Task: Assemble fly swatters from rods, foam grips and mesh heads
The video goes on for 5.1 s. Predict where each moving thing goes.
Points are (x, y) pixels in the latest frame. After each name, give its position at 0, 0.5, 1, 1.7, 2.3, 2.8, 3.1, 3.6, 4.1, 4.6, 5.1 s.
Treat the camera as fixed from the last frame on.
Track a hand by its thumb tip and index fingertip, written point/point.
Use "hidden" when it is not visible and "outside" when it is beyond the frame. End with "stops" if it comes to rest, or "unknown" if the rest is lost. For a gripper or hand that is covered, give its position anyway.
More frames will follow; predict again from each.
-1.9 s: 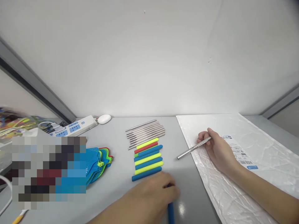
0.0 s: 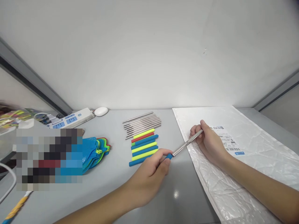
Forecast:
telescopic metal rod: (188, 143) (190, 140) (189, 139) (187, 143) (186, 145) (188, 148) (190, 149) (188, 147) (186, 146) stops
blue foam grip: (166, 159) (164, 155) (158, 161) (169, 163) (167, 162) (168, 167) (168, 170) (165, 166) (165, 163) stops
left hand: (169, 158)/(173, 156) (168, 158)/(171, 158) (167, 160)/(168, 157) (176, 165)/(177, 173) (173, 163)/(176, 172) (175, 168)/(178, 176) (176, 171)/(178, 178) (173, 166)/(176, 173) (172, 163)/(175, 166) stops

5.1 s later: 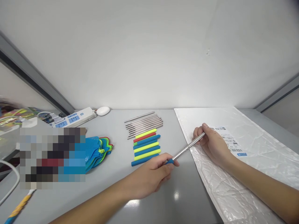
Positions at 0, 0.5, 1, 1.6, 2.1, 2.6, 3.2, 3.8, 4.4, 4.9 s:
telescopic metal rod: (189, 146) (188, 146) (188, 146) (188, 152) (186, 152) (179, 162) (178, 168) (182, 162) (184, 152) (183, 154)
blue foam grip: (168, 162) (168, 161) (168, 162) (170, 165) (157, 170) (147, 163) (153, 169) (164, 165) (168, 155) (169, 158)
left hand: (175, 164)/(178, 168) (175, 163)/(178, 166) (174, 165)/(178, 167) (176, 167)/(179, 169) (158, 140)/(168, 144) (121, 126)/(139, 134) (129, 136)/(158, 148) (162, 152)/(165, 156) (164, 159)/(166, 159) (171, 164)/(164, 161)
right hand: (206, 123)/(201, 139) (205, 123)/(199, 138) (204, 123)/(198, 138) (193, 138)/(195, 152) (188, 150)/(188, 150) (187, 164)/(183, 162) (182, 171)/(177, 171) (186, 163)/(180, 163) (190, 151)/(187, 155) (187, 156)/(187, 158)

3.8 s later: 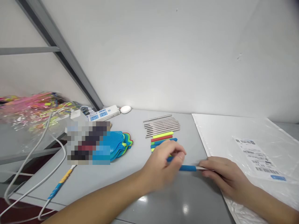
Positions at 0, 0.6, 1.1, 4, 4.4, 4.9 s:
telescopic metal rod: (200, 168) (204, 158) (203, 161) (115, 166) (85, 158) (89, 156)
blue foam grip: (184, 167) (187, 158) (187, 161) (104, 188) (74, 197) (106, 169)
blue mesh swatter head: (108, 147) (108, 147) (108, 147) (108, 147) (109, 153) (122, 154)
left hand: (183, 154)/(185, 159) (184, 161)/(184, 161) (190, 168)/(182, 164) (101, 191)/(106, 204) (80, 173)/(83, 189) (81, 168)/(93, 175)
right hand: (205, 170)/(198, 169) (210, 159)/(206, 163) (207, 163)/(206, 165) (155, 162)/(147, 152) (108, 169)/(99, 151) (131, 151)/(117, 155)

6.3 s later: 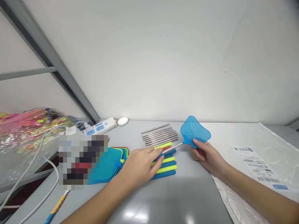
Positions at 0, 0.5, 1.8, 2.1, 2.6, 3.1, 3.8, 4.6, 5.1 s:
telescopic metal rod: (171, 149) (171, 149) (175, 154) (178, 154) (182, 167) (189, 179) (189, 152) (196, 153) (210, 166)
blue foam grip: (158, 158) (159, 156) (165, 162) (167, 163) (173, 207) outside (157, 191) (137, 201) (136, 186)
blue mesh swatter head: (195, 131) (196, 131) (200, 137) (201, 136) (191, 140) (192, 141) (220, 125) (264, 124) outside
left hand: (161, 158)/(162, 154) (162, 159)/(163, 154) (166, 165)/(172, 155) (167, 169)/(176, 155) (186, 177)/(184, 175) (188, 161)/(199, 180) (186, 157)/(183, 175) (187, 167)/(174, 180) (184, 172)/(178, 175)
right hand: (194, 139)/(193, 149) (190, 141)/(201, 158) (188, 145)/(183, 153) (189, 145)/(186, 156) (184, 153)/(186, 163) (188, 155)/(191, 159) (204, 133)/(208, 140) (217, 136)/(210, 142) (192, 168)/(189, 165)

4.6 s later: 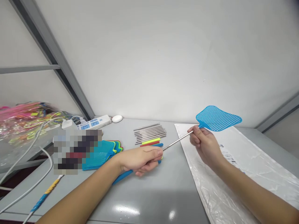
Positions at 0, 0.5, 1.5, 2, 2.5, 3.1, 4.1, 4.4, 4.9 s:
telescopic metal rod: (175, 142) (187, 154) (189, 137) (211, 169) (199, 140) (205, 122) (216, 132) (218, 135) (216, 147)
blue foam grip: (124, 175) (125, 170) (120, 151) (132, 147) hidden hidden hidden hidden (127, 146)
blue mesh swatter head: (218, 119) (239, 137) (251, 121) hidden hidden hidden hidden hidden hidden
left hand: (166, 151)/(156, 163) (166, 160)/(162, 163) (158, 145)/(153, 148) (165, 154)/(158, 158) (126, 122)/(121, 130) (134, 126)/(129, 130) (147, 136)/(136, 139) (154, 140)/(141, 144) (166, 150)/(154, 148)
right hand: (192, 129)/(187, 135) (172, 154)/(170, 154) (187, 136)/(188, 141) (176, 154)/(187, 165) (207, 134)/(217, 151) (222, 117)/(231, 128) (207, 126)/(197, 130) (201, 130)/(189, 136) (189, 138)/(173, 142)

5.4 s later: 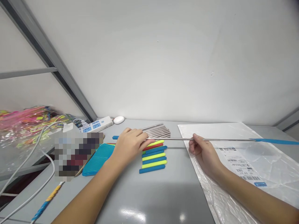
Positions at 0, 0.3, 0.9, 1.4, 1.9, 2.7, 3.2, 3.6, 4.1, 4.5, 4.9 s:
telescopic metal rod: (199, 139) (193, 134) (196, 137) (203, 149) (182, 138) (176, 138) (183, 151) (186, 157) (175, 146) (164, 135) (161, 134)
blue foam grip: (116, 138) (112, 137) (114, 143) (122, 143) (109, 135) (99, 135) (113, 144) (125, 152) (118, 142) (132, 136) (131, 136)
blue mesh swatter head: (278, 142) (268, 130) (274, 129) outside (273, 144) (242, 141) (243, 157) (250, 161) (230, 151) (207, 131) (204, 132)
left hand: (153, 140)/(145, 143) (148, 137)/(141, 140) (153, 142)/(142, 145) (159, 148)/(149, 150) (141, 136)/(136, 139) (132, 129)/(128, 139) (156, 144)/(150, 154) (159, 147)/(153, 156) (151, 139)/(147, 147) (141, 133)/(133, 138) (129, 123)/(127, 132)
right hand: (195, 135)/(192, 146) (209, 127)/(208, 138) (209, 129)/(214, 144) (206, 139)/(204, 159) (217, 130)/(209, 147) (217, 132)/(205, 134) (211, 144)/(191, 147) (213, 147)/(193, 154) (205, 141)/(188, 144) (203, 129)/(204, 138) (199, 130)/(196, 137)

